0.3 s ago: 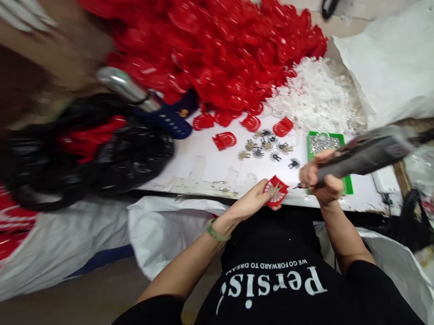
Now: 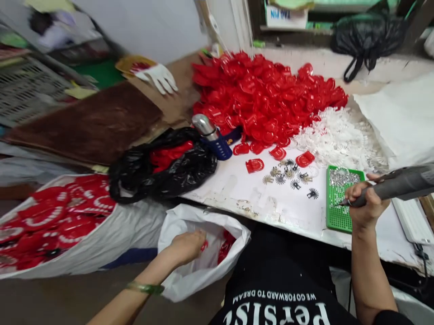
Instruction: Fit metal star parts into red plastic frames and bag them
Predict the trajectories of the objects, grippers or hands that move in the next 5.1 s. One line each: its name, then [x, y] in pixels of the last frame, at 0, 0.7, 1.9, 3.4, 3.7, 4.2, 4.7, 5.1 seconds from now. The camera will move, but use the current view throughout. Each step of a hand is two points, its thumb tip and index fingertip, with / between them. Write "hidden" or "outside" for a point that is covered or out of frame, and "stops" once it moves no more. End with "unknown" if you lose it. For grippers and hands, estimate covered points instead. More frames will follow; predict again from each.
gray electric screwdriver: [400, 185] [382, 177] stops
red plastic frame: [255, 165] [253, 171] [266, 180] [260, 188] [273, 188] [277, 191] [279, 191] [280, 195]
black metal star: [313, 193] [313, 193] hidden [307, 193] [289, 190] [278, 192] stops
white plastic fan insert: hidden hidden [271, 184] [260, 192] [273, 191] [275, 195] [276, 194] [277, 198]
left hand: [207, 247]/[210, 239] [247, 175]/[258, 164] [267, 181]/[260, 168] [253, 179]/[263, 181] [259, 177]/[278, 179] [282, 195]/[281, 185] [284, 194]/[284, 184] [285, 196]/[283, 188]
right hand: [369, 189]/[369, 180] [317, 176]/[313, 173] [277, 181]/[279, 184] [310, 197]/[304, 197] [290, 188]/[294, 190] [276, 187]/[281, 193] [279, 185]/[283, 190] [280, 188]/[277, 189]

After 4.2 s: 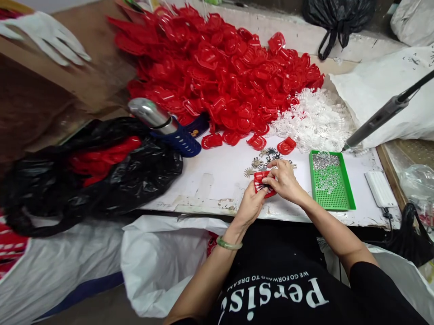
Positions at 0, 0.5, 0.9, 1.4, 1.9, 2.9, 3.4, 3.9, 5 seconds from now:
gray electric screwdriver: [376, 121] [376, 121] [376, 121] [376, 121] [360, 123] [350, 173] [364, 176] [364, 179] [362, 182]
red plastic frame: [264, 183] [266, 183] [267, 186] [271, 186] [282, 192] [291, 191] [295, 193] [301, 196] [300, 195]
black metal star: [265, 184] [266, 184] [267, 186] [270, 186] [280, 192] [290, 192] [293, 193] [300, 195] [299, 194]
white plastic fan insert: [262, 187] [263, 187] [265, 190] [272, 190] [282, 195] [292, 195] [295, 196] [301, 199] [301, 198]
left hand: [270, 186]/[267, 175] [272, 185]/[270, 175] [273, 187]/[270, 179] [276, 187]/[273, 182] [286, 192]/[283, 190] [296, 192]/[294, 190] [301, 193]/[297, 192] [308, 196]/[304, 194] [306, 197]/[303, 192]
right hand: [262, 179]/[268, 183] [265, 177]/[269, 180] [266, 179]/[263, 181] [298, 177]/[302, 162] [336, 136]/[346, 120] [329, 177]/[324, 170] [339, 178]/[342, 165] [331, 185]/[327, 170] [333, 185]/[329, 176]

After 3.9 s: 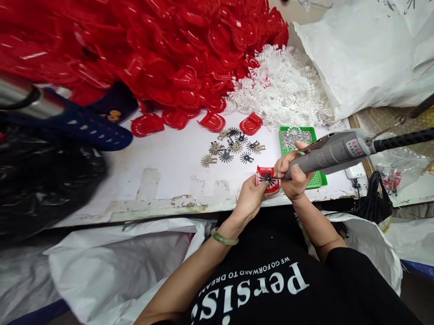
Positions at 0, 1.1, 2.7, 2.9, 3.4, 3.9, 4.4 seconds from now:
gray electric screwdriver: [327, 155] [325, 159] [312, 159] [306, 154] [328, 122] [342, 98] [342, 98]
red plastic frame: [267, 180] [266, 178] [265, 184] [260, 188] hidden hidden hidden
black metal star: [267, 179] [266, 178] [266, 184] [260, 187] hidden hidden hidden
white plastic fan insert: [268, 183] [267, 182] [267, 188] [261, 192] hidden hidden hidden
left hand: [275, 179]/[271, 176] [272, 180]/[270, 175] [275, 182]/[274, 181] [270, 189]/[271, 185] [154, 266]/[138, 270] [305, 202]/[323, 209] [233, 217]/[232, 230]
right hand: [291, 166]/[289, 147] [294, 166]/[291, 155] [276, 182]/[271, 169] [280, 184]/[266, 163] [310, 139]/[327, 115] unknown

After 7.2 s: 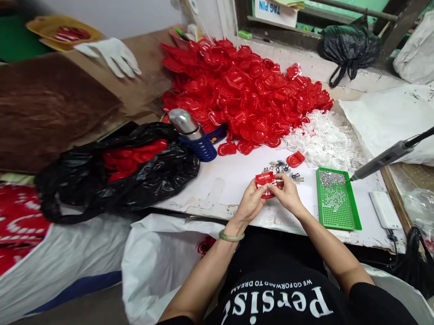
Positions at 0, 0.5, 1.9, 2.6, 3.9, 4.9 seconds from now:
gray electric screwdriver: [381, 161] [381, 161] [381, 161] [381, 161] hidden [354, 192]
red plastic frame: [266, 184] [272, 193] [281, 189] [284, 194] [312, 200] [311, 204]
brass metal star: hidden hidden [277, 187] [278, 192] [301, 201] [300, 204]
white plastic fan insert: [268, 188] [270, 201] [277, 194] [281, 198] [301, 204] [301, 207]
left hand: [270, 184]/[270, 175] [272, 194]/[270, 193] [268, 178]/[281, 180] [284, 194]/[282, 190] [305, 202]/[304, 199] [304, 205]/[302, 201]
right hand: [269, 184]/[272, 178] [271, 193]/[274, 197] [281, 186]/[275, 185] [278, 187]/[274, 187] unknown

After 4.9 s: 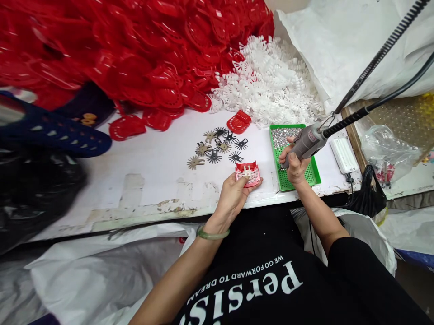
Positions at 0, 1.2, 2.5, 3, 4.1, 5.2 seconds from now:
gray electric screwdriver: [307, 144] [316, 145] [259, 112] [234, 112] [245, 126] [244, 144]
red plastic frame: [248, 174] [250, 174] [234, 176] stops
brass metal star: [248, 174] [249, 174] [232, 174] [231, 176] stops
white plastic fan insert: [250, 178] [251, 178] [235, 179] stops
left hand: [253, 174]/[252, 170] [253, 173]/[253, 170] [239, 173]/[240, 168] [231, 172]/[235, 173] [232, 175]/[228, 166] [235, 175]/[228, 164]
right hand: [287, 145]/[282, 138] [295, 151]/[294, 135] [240, 129]/[237, 111] [223, 133]/[224, 106] [243, 145]/[238, 121] [241, 157]/[236, 139]

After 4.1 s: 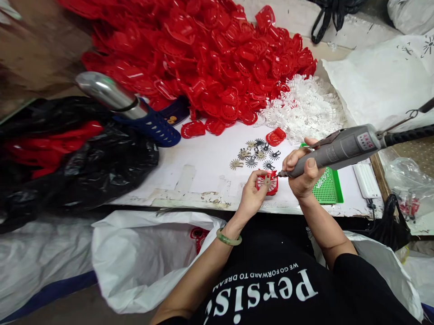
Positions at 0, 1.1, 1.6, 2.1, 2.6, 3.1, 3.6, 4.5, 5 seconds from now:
gray electric screwdriver: [336, 152] [327, 160] [332, 159] [330, 160] [331, 163] [330, 164] [327, 162] [319, 159] [316, 164]
red plastic frame: [268, 182] [270, 182] [271, 184] [268, 181] [268, 181] [268, 182] [268, 181] [271, 186] [274, 191]
brass metal star: [267, 181] [268, 181] [269, 183] [267, 180] [268, 181] [267, 182] [267, 181] [271, 184] [274, 190]
white plastic fan insert: [268, 185] [271, 185] [272, 186] [271, 186] [270, 186] [269, 185] [269, 185] [272, 188] [275, 194]
left hand: [270, 182]/[268, 174] [274, 182]/[268, 172] [277, 180]/[271, 179] [272, 180]/[270, 181] [272, 181]/[271, 180] [273, 183]/[266, 176] [272, 182]/[267, 175] [277, 184]/[270, 177] [282, 186]/[277, 179]
right hand: [306, 160]/[300, 143] [300, 168]/[293, 154] [305, 164]/[302, 145] [301, 168]/[297, 147] [303, 168]/[296, 148] [303, 170]/[295, 153] [298, 169]/[294, 149] [292, 176]/[287, 160] [292, 187]/[275, 169]

